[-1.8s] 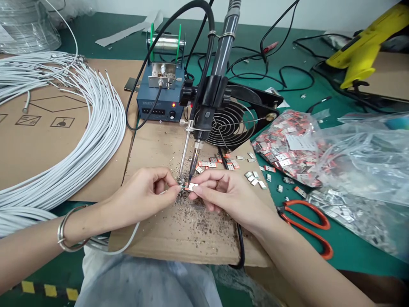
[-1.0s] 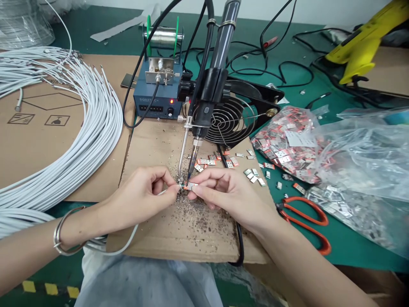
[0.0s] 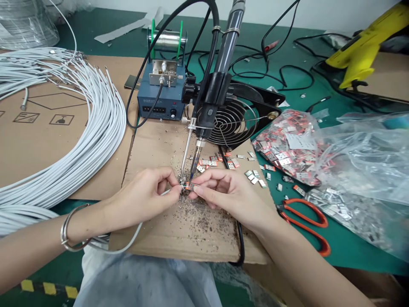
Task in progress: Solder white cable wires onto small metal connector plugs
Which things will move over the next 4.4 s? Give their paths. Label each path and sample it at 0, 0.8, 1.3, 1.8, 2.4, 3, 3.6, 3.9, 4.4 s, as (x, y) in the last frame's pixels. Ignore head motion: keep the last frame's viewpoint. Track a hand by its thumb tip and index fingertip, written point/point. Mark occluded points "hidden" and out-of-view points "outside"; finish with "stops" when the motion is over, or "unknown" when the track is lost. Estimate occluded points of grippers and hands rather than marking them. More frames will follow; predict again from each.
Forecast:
small metal connector plug: (192, 187) (193, 187) (194, 188) (193, 187) (192, 188) (190, 187) (191, 194) (190, 202) (194, 195)
left hand: (180, 190)/(174, 195) (179, 189)/(173, 194) (178, 190)/(173, 194) (179, 191)/(173, 194) (178, 190)/(172, 195) (180, 188)/(175, 191) (180, 195)/(177, 200) (182, 199)/(180, 205) (183, 197)/(179, 202)
right hand: (191, 189)/(191, 187) (193, 188)/(192, 186) (192, 188)/(190, 186) (193, 187)/(190, 186) (190, 187)/(187, 185) (189, 190)/(192, 188) (192, 193)/(189, 195) (194, 203)/(185, 197) (193, 200)/(188, 196)

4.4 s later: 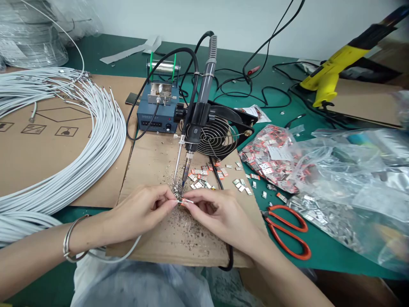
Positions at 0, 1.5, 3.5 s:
left hand: (176, 203)/(173, 208) (174, 197)/(172, 201) (117, 74)/(105, 88)
right hand: (186, 206)/(181, 202) (183, 196)/(181, 195) (206, 88)/(201, 97)

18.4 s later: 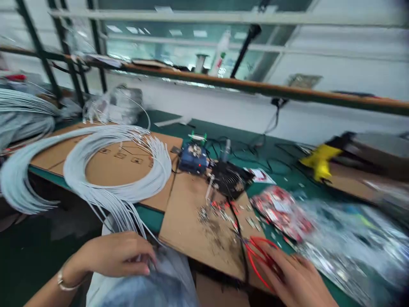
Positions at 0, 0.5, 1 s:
orange-handled scissors: (259, 258) (235, 233) (235, 234)
left hand: (149, 276)/(156, 270) (136, 281)/(144, 273) (161, 277)/(162, 277)
right hand: (262, 259)/(253, 243) (238, 237)/(234, 228) (238, 238)/(233, 228)

